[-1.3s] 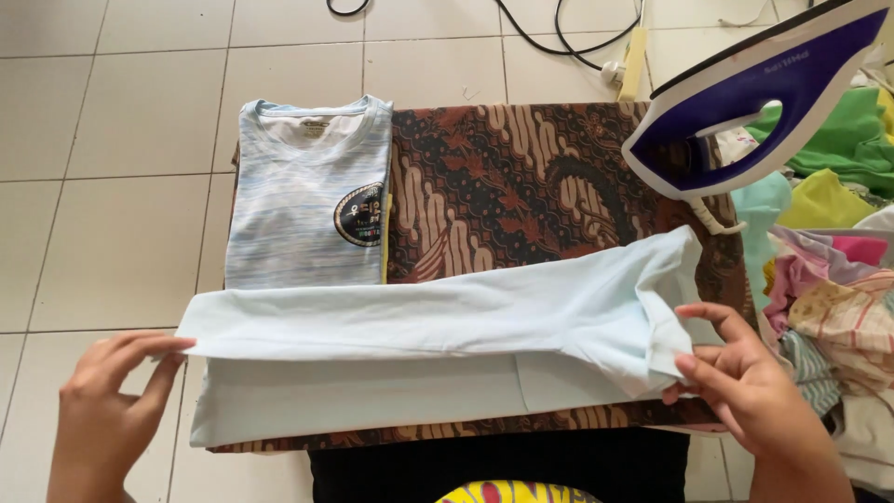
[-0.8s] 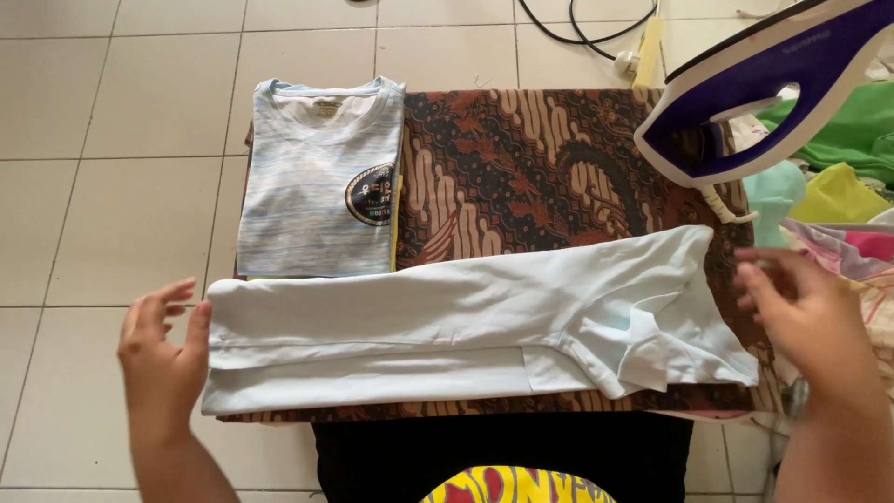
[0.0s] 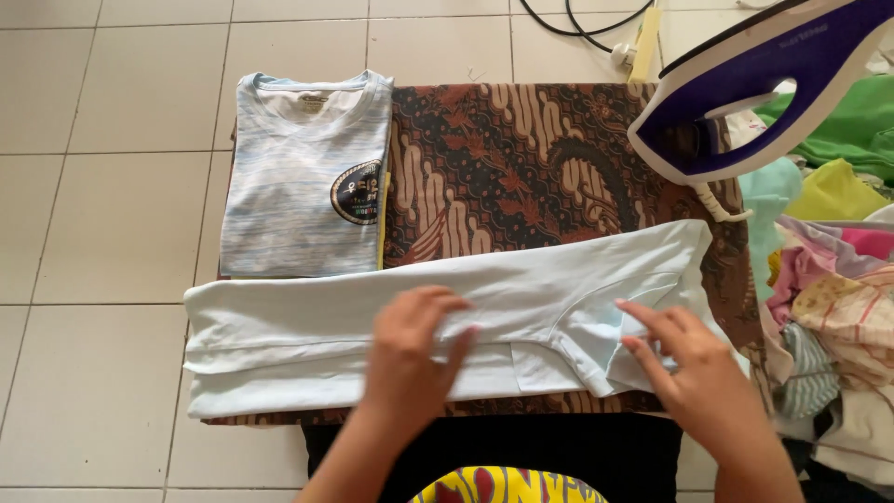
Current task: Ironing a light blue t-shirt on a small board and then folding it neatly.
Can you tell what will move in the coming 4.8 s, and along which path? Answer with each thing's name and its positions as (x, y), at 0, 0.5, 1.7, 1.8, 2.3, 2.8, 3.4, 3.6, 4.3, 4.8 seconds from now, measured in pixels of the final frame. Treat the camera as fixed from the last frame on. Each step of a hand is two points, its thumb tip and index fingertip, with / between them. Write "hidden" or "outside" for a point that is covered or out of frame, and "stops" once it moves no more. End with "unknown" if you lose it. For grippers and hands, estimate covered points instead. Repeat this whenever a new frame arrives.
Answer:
light blue t-shirt with Nike print: (468, 324) (451, 326) (456, 328) (452, 328) (459, 328) (460, 328) (473, 323) (486, 326) (538, 318) (563, 316)
left hand: (457, 321)/(447, 301) (629, 352)/(608, 332) (540, 297)/(511, 237) (531, 296)/(515, 239) (543, 339)/(526, 282) (535, 332)/(514, 273) (241, 334)/(211, 333) (242, 332)/(214, 336) (451, 338)/(446, 267) (497, 317)/(469, 265)
right hand: (641, 337)/(637, 309) (662, 321)/(665, 295) (660, 238)/(664, 237) (660, 237)/(665, 237) (659, 237)/(665, 238) (660, 250)/(662, 236) (552, 332)/(556, 293) (539, 324)/(556, 276) (582, 312)/(553, 283) (641, 309)/(635, 278)

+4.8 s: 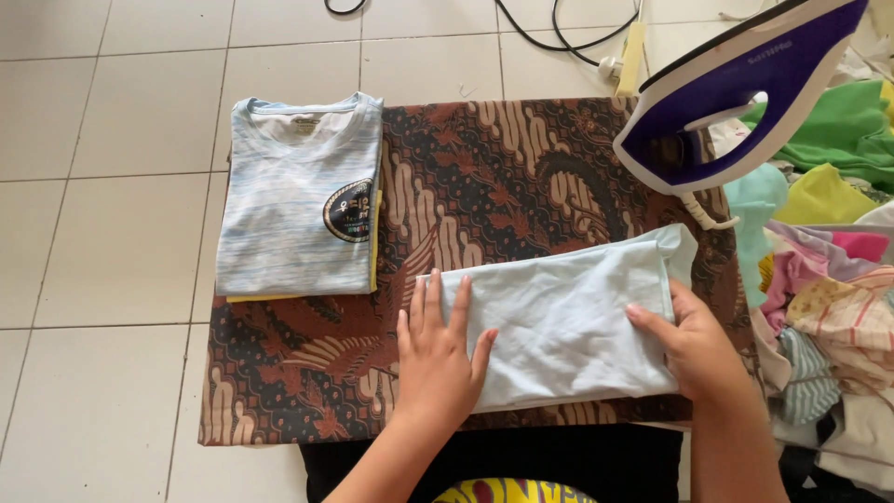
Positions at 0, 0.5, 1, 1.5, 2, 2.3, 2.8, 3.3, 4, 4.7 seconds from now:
light blue t-shirt with Nike print: (556, 324) (567, 322) (564, 322) (565, 318) (569, 320) (570, 320) (578, 322) (556, 316) (332, 208) (331, 223)
left hand: (489, 327)/(460, 276) (457, 312)/(416, 271) (467, 327)/(446, 285) (493, 342)/(469, 289) (514, 339)/(469, 282) (480, 319)/(432, 279) (482, 321)/(494, 306) (581, 433)/(630, 389) (357, 315)/(377, 276) (282, 314)/(280, 330)
right hand: (633, 315)/(627, 284) (607, 334)/(610, 313) (635, 315)/(666, 305) (658, 301)/(668, 285) (674, 301)/(697, 289) (647, 311)/(667, 291) (663, 293)/(640, 302) (611, 229)/(564, 249) (378, 135)/(367, 140) (397, 221)/(408, 200)

